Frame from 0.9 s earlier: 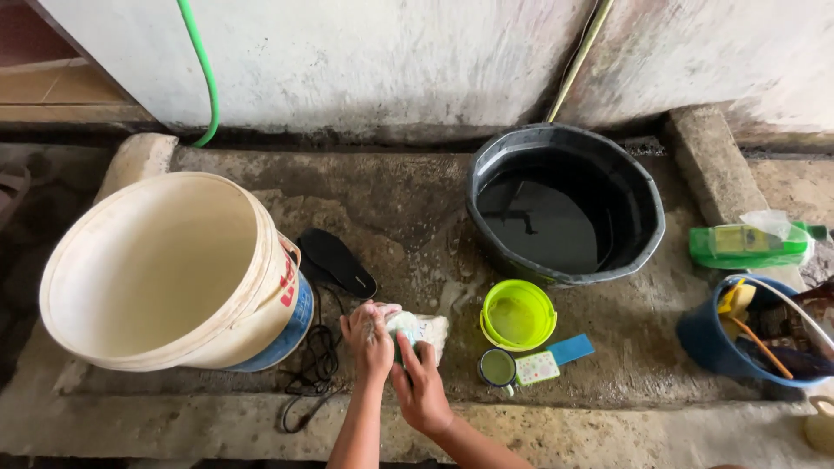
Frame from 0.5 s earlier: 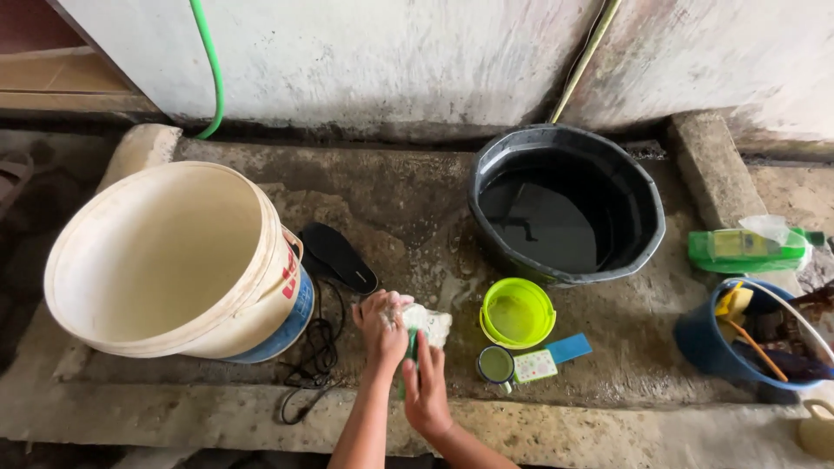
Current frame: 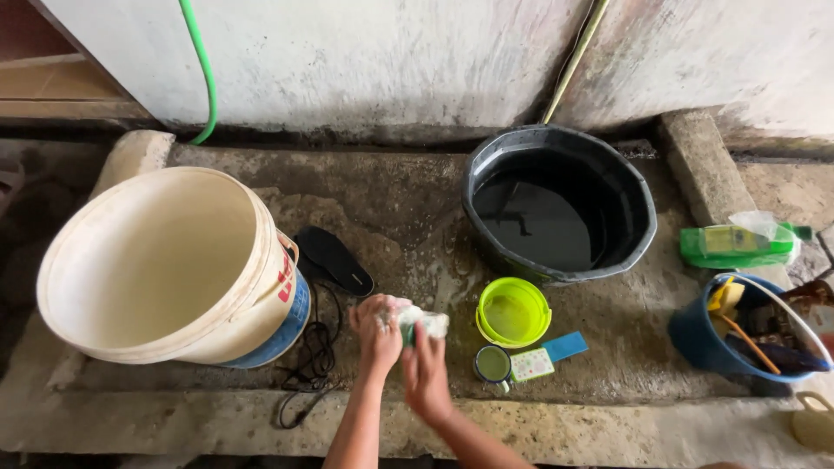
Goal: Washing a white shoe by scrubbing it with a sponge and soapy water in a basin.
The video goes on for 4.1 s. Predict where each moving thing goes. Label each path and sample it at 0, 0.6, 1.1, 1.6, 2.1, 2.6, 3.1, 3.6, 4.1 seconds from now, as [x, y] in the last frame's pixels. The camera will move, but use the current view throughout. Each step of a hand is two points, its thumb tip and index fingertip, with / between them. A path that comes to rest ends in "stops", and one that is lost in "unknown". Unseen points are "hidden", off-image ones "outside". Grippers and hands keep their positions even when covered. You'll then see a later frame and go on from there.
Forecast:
white shoe: [407, 323] [401, 329] [402, 328] [407, 323] [405, 320] [405, 335] [407, 334] [398, 328] [397, 337]
green sponge: [409, 335] [415, 287] [401, 304] [394, 323] [396, 328] [407, 288] [404, 290] [416, 325] [428, 342]
left hand: [389, 304]/[404, 304] [417, 357]/[399, 305] [398, 345]/[397, 301] [397, 336]/[402, 301] [391, 334]/[396, 302] [407, 333]/[407, 299] [394, 345]/[400, 300] [399, 365]/[386, 309] [366, 366]/[361, 311]
right hand: [408, 349]/[418, 320] [408, 307]/[411, 279] [394, 321]/[401, 290] [393, 341]/[396, 307] [399, 352]/[399, 319] [402, 306]/[405, 276] [400, 303]/[401, 276] [420, 341]/[430, 317] [422, 350]/[431, 328]

